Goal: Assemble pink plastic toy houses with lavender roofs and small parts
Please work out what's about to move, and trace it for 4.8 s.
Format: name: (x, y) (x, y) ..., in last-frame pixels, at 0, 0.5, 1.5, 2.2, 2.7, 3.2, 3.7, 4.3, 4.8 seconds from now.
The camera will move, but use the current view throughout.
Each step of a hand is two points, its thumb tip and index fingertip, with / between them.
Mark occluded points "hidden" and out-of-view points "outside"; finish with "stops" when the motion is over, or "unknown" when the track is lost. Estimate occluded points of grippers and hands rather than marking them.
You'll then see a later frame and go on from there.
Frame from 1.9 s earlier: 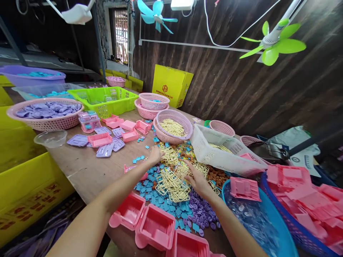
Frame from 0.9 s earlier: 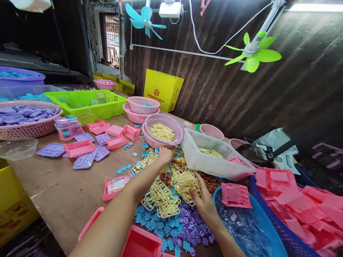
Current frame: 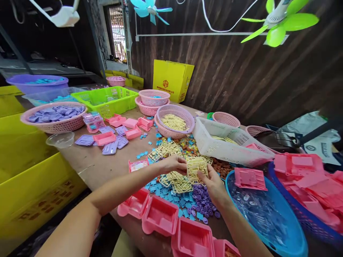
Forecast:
stack of cream plastic lattice frames: (197, 169) (186, 194) (198, 237) (187, 226) (187, 235) (194, 234) (195, 236) (194, 233) (192, 232)
left hand: (186, 165)/(186, 167) (142, 167)/(139, 165) (192, 216)/(195, 218) (181, 244)/(190, 210) (183, 247)/(191, 215) (185, 248)/(192, 217) (187, 234)/(185, 232) (187, 228)/(182, 229) (182, 229)/(184, 226)
right hand: (199, 169)/(196, 160) (186, 195)/(183, 179) (207, 242)/(193, 232) (194, 231)/(188, 218) (190, 237)/(186, 213) (209, 223)/(205, 205) (204, 232)/(202, 235) (201, 237)/(201, 239) (203, 230)/(201, 236)

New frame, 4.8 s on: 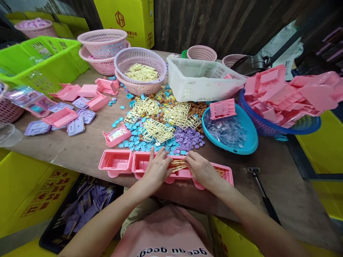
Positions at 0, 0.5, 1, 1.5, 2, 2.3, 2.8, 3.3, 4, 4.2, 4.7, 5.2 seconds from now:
stack of cream plastic lattice frames: hidden hidden hidden hidden (192, 154) (192, 150) (172, 146) (178, 116) (174, 114) (164, 125) (161, 131) (159, 134)
left hand: (170, 166)/(172, 163) (169, 169)/(171, 165) (173, 162)/(170, 165) (174, 159)/(173, 162) (173, 161)/(174, 162) (175, 159)/(179, 154) (174, 146)/(169, 152) (158, 131)/(154, 122) (159, 120)/(153, 121) (160, 119)/(158, 123) (150, 120)/(156, 130) (152, 127)/(153, 133)
right hand: (186, 160)/(185, 165) (190, 163)/(183, 165) (191, 169)/(184, 169) (190, 165)/(184, 168) (204, 155)/(202, 155) (204, 150)/(202, 152) (175, 149)/(177, 150) (179, 106)/(181, 103) (176, 112)/(176, 107) (169, 124)/(169, 118) (163, 132)/(164, 128) (158, 129)/(161, 130)

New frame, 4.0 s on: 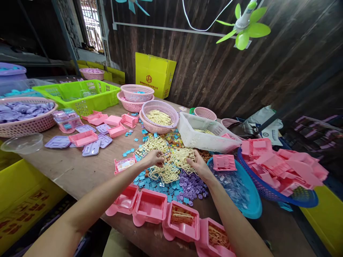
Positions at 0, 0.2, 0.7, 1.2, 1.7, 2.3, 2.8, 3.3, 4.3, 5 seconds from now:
stack of cream plastic lattice frames: (183, 158) (174, 166) (171, 172) (169, 175) (184, 174) (191, 169) (172, 156) (164, 171) (158, 176) (151, 199)
left hand: (169, 160)/(163, 160) (172, 161)/(169, 163) (166, 161)/(167, 170) (164, 167)/(164, 172) (169, 146)/(168, 146) (176, 140)/(173, 137) (165, 154)/(166, 157) (128, 162)/(127, 160) (139, 161)/(137, 165) (143, 218)/(153, 186)
right hand: (186, 157)/(186, 153) (179, 167)/(179, 161) (174, 173)/(174, 170) (171, 170)/(171, 171) (183, 169)/(180, 165) (192, 165)/(187, 163) (173, 155)/(171, 153) (165, 169)/(165, 168) (158, 180)/(156, 181) (153, 198)/(147, 192)

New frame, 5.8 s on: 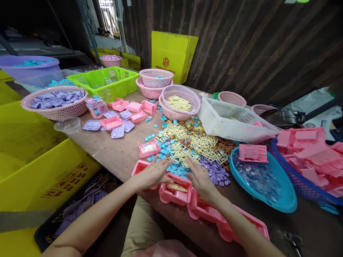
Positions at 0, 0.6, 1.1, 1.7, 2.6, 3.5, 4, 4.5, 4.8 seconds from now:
stack of cream plastic lattice frames: hidden hidden (232, 142) (204, 143) (198, 142) (194, 142) (220, 146) (203, 141) (195, 149)
left hand: (171, 181)/(174, 162) (180, 146)/(182, 143) (206, 141)/(203, 138) (176, 132)/(175, 130) (167, 127)/(165, 127) (191, 137)/(191, 141) (199, 133)/(198, 131) (198, 138)/(195, 142) (158, 141)/(157, 140)
right hand: (187, 172)/(184, 160) (189, 145)/(187, 145) (236, 139)/(232, 143) (208, 143)/(204, 139) (200, 142)/(198, 146) (194, 140)/(194, 138) (223, 146)/(219, 144) (204, 145)/(203, 141) (193, 150)/(193, 144)

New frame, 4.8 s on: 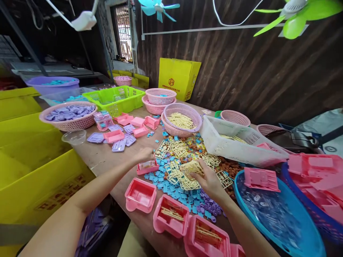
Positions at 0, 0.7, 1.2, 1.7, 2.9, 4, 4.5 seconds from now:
stack of cream plastic lattice frames: (192, 170) (187, 177) (187, 180) (153, 178) hidden hidden (149, 190)
left hand: (157, 157)/(156, 157) (152, 159)/(150, 157) (151, 156)/(150, 156) (149, 164)/(154, 164) (139, 188)/(144, 175) (157, 192)/(160, 171) (115, 144)/(117, 139)
right hand: (190, 171)/(190, 165) (184, 179)/(183, 168) (182, 182)/(182, 174) (154, 181)/(150, 180) (134, 200)/(141, 177) outside/(220, 222) (150, 151)/(147, 150)

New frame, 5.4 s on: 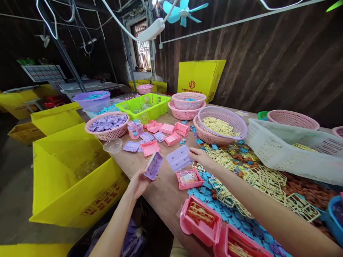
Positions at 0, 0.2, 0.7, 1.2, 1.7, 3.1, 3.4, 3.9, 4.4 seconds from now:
lavender plastic roof panel: (153, 166) (176, 186) (203, 215) (202, 230) (207, 220) (216, 237) (205, 218) (209, 225) (210, 223)
lavender plastic roof panel: (180, 158) (229, 204) outside outside (248, 256) outside (250, 255) (238, 248) (238, 248)
left hand: (149, 168)/(156, 164) (173, 206)/(174, 183) (192, 244)/(202, 209) (190, 223)/(215, 224) (198, 231)/(216, 210) (210, 254)/(225, 207) (205, 240)/(214, 199) (212, 248)/(221, 211) (217, 231)/(218, 210)
right hand: (185, 152)/(182, 152) (222, 182)/(213, 180) (253, 240)/(240, 217) outside/(254, 230) outside/(230, 224) (225, 227)/(217, 231) (233, 255)/(229, 212) outside/(225, 217) (222, 256)/(222, 217)

